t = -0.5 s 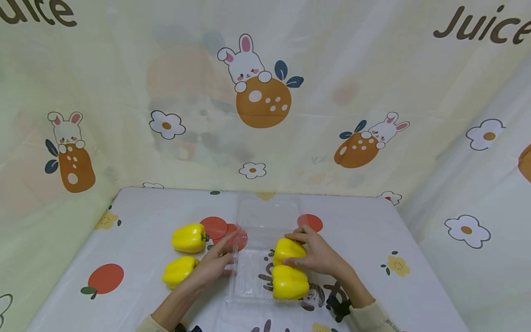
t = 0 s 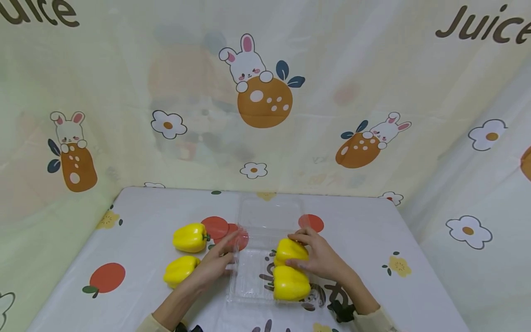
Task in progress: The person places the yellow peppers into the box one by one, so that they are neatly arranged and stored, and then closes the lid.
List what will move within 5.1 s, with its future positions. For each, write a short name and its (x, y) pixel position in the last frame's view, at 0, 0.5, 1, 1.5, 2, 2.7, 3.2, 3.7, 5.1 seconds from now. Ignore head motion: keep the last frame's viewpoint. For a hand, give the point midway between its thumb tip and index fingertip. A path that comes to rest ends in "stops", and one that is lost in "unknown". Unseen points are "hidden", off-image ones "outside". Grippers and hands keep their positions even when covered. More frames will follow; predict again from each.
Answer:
right hand: (293, 247) (301, 247) (310, 244) (317, 246) (317, 249) stops

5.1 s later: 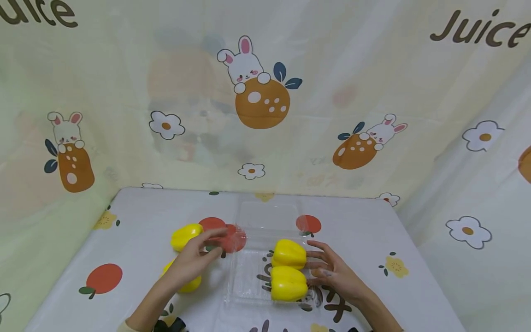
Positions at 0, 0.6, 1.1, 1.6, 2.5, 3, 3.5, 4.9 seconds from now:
yellow bell pepper: (184, 279) (184, 279) (184, 279) (184, 279) (184, 274) (185, 274) (186, 274) (195, 273)
left hand: (236, 237) (222, 245) (208, 247) (206, 258) (200, 262) (201, 263) (202, 263) (209, 260)

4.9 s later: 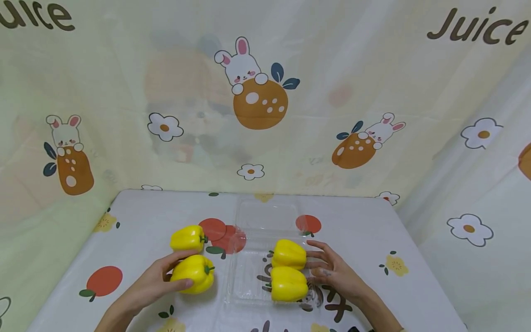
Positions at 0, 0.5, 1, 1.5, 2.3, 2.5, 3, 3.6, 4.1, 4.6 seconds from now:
yellow bell pepper: (193, 274) (198, 274) (206, 273) (209, 272) (223, 276) (227, 276) (234, 277) (240, 279) (245, 279) (248, 280)
left hand: (209, 261) (213, 260) (220, 260) (224, 259) (238, 263) (241, 264) (250, 265) (257, 267) (261, 267) (264, 268)

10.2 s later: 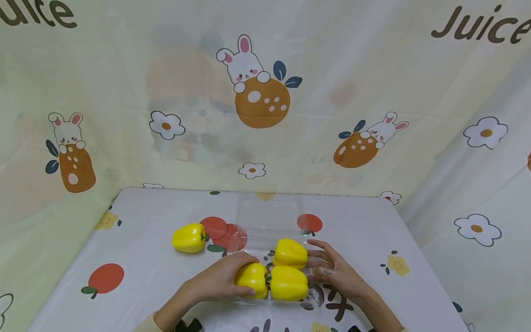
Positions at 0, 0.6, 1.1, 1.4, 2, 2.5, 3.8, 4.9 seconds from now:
left hand: (267, 275) (268, 276) (267, 276) (268, 275) (270, 271) (271, 266) (238, 240) (216, 227)

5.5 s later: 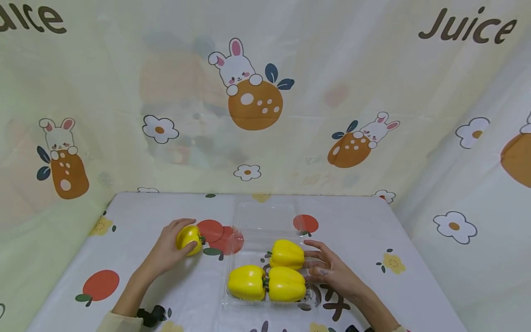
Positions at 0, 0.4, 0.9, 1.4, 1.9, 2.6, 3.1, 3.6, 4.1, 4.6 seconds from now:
yellow bell pepper: (187, 241) (188, 241) (187, 241) (186, 241) (187, 240) (195, 239) (203, 241) (211, 241) (224, 245) (231, 246)
left hand: (207, 231) (206, 232) (204, 233) (203, 234) (205, 233) (214, 232) (222, 234) (230, 235) (242, 237) (248, 238)

